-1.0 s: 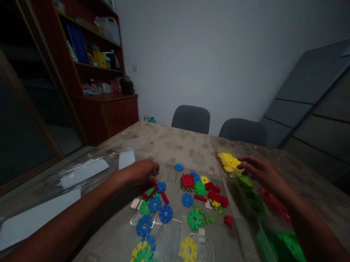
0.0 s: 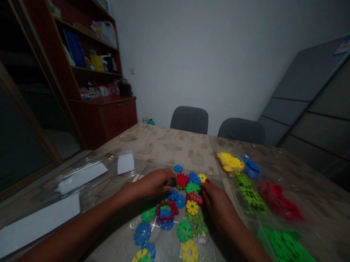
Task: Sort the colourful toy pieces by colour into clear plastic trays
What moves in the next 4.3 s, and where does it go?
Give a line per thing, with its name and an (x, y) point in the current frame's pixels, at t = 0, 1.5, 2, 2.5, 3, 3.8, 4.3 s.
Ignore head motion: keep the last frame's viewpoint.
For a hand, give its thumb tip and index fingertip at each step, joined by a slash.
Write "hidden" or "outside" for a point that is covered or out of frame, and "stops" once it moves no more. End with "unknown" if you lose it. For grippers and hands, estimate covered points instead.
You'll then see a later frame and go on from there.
red toothed square plate: (182, 180) (162, 191) (161, 192) (161, 193) (158, 183) stops
blue snowflake disc: (194, 178) (184, 181) (183, 180) (187, 226) (188, 217) (180, 200) (179, 200)
blue snowflake disc: (143, 234) (143, 234) (143, 234) (143, 234) (143, 234) (141, 237) (148, 247)
left hand: (170, 191)/(178, 184) (151, 196)/(158, 188) (150, 201)/(163, 187) (151, 202)/(162, 190) (142, 203)/(151, 192) (131, 243)/(146, 228) (144, 250)/(159, 238)
right hand: (203, 192)/(198, 194) (188, 182)/(184, 181) (186, 182)/(183, 178) (191, 224)/(184, 221) (192, 215)/(186, 214) (183, 208)/(182, 199) (181, 209)/(180, 199)

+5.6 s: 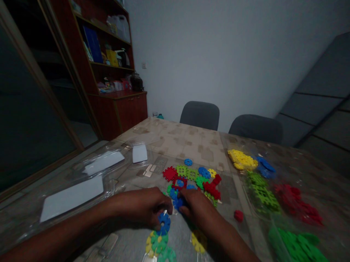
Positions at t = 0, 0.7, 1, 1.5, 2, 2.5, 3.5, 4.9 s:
blue snowflake disc: (178, 203) (178, 204) (178, 201) (179, 202) (180, 202) (180, 203) (176, 206) (266, 165)
blue snowflake disc: (162, 223) (153, 247) (159, 212) (150, 252) (155, 235) (157, 239) (172, 209) hidden
blue snowflake disc: (162, 232) (162, 232) (162, 232) (162, 236) (161, 241) (161, 237) (172, 209) hidden
left hand: (155, 231)/(169, 220) outside/(167, 255) (151, 222)/(163, 222) (143, 253)/(160, 258) (146, 236)/(165, 229) (146, 247)/(164, 231) (165, 214)/(171, 202) (144, 197)/(152, 185)
right hand: (183, 211)/(178, 202) (183, 218)/(174, 204) (186, 215)/(180, 204) (187, 215)/(179, 202) (187, 212)/(179, 200) (185, 211)/(181, 192) (182, 213)/(178, 203) (275, 153)/(275, 157)

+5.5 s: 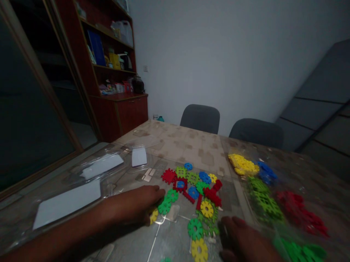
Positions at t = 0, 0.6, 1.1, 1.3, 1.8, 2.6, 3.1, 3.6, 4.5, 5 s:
red toothed square frame: (180, 185) (180, 185) (180, 185) (180, 185) (180, 185) (180, 185) (177, 205) (183, 210) stops
green snowflake disc: (195, 229) (187, 228) (185, 247) outside outside outside (177, 260) (182, 233) (246, 199) hidden
green snowflake disc: outside outside outside outside outside outside (178, 260) (183, 233) (250, 200) hidden
green snowflake disc: (165, 206) (175, 202) (172, 203) (167, 206) (166, 205) (167, 204) (164, 201) (167, 193) (249, 199) hidden
green snowflake disc: (172, 196) (172, 196) (172, 196) (172, 196) (172, 196) (170, 202) (165, 201) (168, 194) (254, 200) hidden
yellow snowflake disc: (154, 215) (175, 231) stops
left hand: (146, 225)/(160, 208) (167, 205)/(176, 197) (167, 203)/(164, 201) (163, 204)/(161, 202) (164, 210)/(165, 200) (166, 213)/(165, 206) (162, 214)/(167, 200) (165, 198)/(165, 196) (175, 213)/(181, 209) (168, 184)/(171, 182)
right hand: (231, 253)/(217, 232) (192, 246)/(185, 223) (193, 254)/(186, 247) outside outside outside outside (184, 238)/(182, 236) (250, 203)/(240, 193) (334, 240)/(320, 228)

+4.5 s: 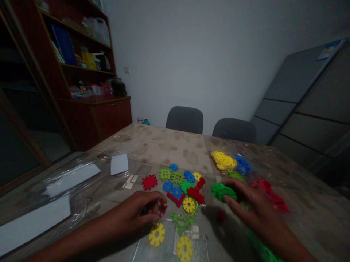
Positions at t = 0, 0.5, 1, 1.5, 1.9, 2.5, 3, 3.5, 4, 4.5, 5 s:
yellow snowflake disc: (189, 205) (189, 205) (189, 205) (179, 215) (180, 222) stops
red toothed toy pieces: (196, 195) (196, 195) (193, 193) (183, 201) (186, 198) (188, 197) (191, 198) (196, 192) (192, 202) (196, 196) (197, 203)
red toy bar: (173, 198) (173, 198) (173, 198) (173, 198) (173, 198) (173, 198) (173, 198) (173, 198) (173, 198) (173, 198) (179, 205)
left hand: (158, 217)/(165, 212) (150, 189)/(154, 186) (145, 192)/(153, 181) (156, 207)/(169, 197) (163, 202)/(174, 202) (175, 207)/(174, 207) (172, 208)/(171, 202) (169, 201)/(174, 201) (188, 204)/(189, 195) (169, 201)/(171, 199) (172, 209)/(174, 206)
right hand: (225, 195)/(218, 188) (290, 215)/(282, 207) (200, 209)/(191, 191) (185, 208)/(183, 193) (189, 205)/(183, 199) (191, 204)/(191, 205) (193, 206)/(189, 201) (190, 198)/(189, 190) (193, 186)/(185, 194) (184, 198)/(185, 196) (193, 185)/(191, 192)

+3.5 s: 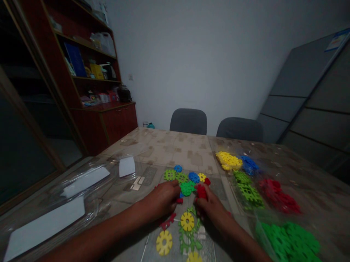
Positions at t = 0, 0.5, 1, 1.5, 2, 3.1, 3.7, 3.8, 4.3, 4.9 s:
red toothed toy pieces: (201, 192) (197, 202) (201, 197) (202, 204) (196, 208) (277, 197) hidden hidden hidden hidden
red toy bar: (180, 201) (191, 198) hidden hidden hidden hidden hidden hidden hidden hidden
red toy bar: (177, 199) (177, 199) (177, 199) (184, 205) (195, 210) hidden hidden hidden hidden hidden
left hand: (175, 202)/(179, 202) (193, 204)/(194, 196) (175, 201)/(176, 200) (178, 209)/(180, 206) (185, 184)/(186, 184) (167, 174)/(172, 171) (164, 188)/(171, 177) (166, 188)/(173, 179) (173, 194)/(178, 184) (172, 196)/(175, 189)
right hand: (195, 199)/(194, 191) (197, 186)/(190, 195) (189, 198)/(191, 197) (198, 185)/(196, 193) (193, 196)/(190, 196) (268, 177)/(262, 172) (214, 222)/(205, 215) (203, 219)/(193, 210) (186, 194)/(186, 186) (187, 195)/(185, 187)

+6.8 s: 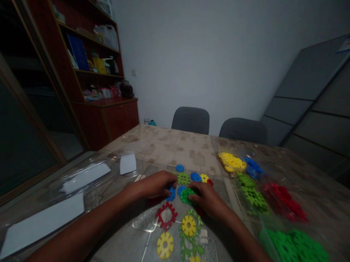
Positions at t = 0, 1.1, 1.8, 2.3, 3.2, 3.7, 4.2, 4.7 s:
green snowflake discs: (188, 195) (191, 187) (193, 187) (271, 196) hidden hidden hidden hidden
red block connector: (210, 183) (210, 183) (210, 183) (210, 183) (203, 188) (200, 191) (201, 196) (203, 201)
left hand: (167, 196)/(171, 191) (165, 198)/(172, 188) (166, 197)/(171, 191) (167, 195)/(171, 191) (151, 201)/(159, 188) (153, 197)/(160, 189) (157, 227)/(167, 212) (157, 225)/(170, 208)
right hand: (191, 198)/(185, 193) (194, 194)/(193, 186) (195, 193)/(192, 185) (272, 199)/(266, 194) (207, 183)/(204, 174) (202, 199)/(194, 196) (203, 214)/(194, 210) (199, 197)/(196, 192)

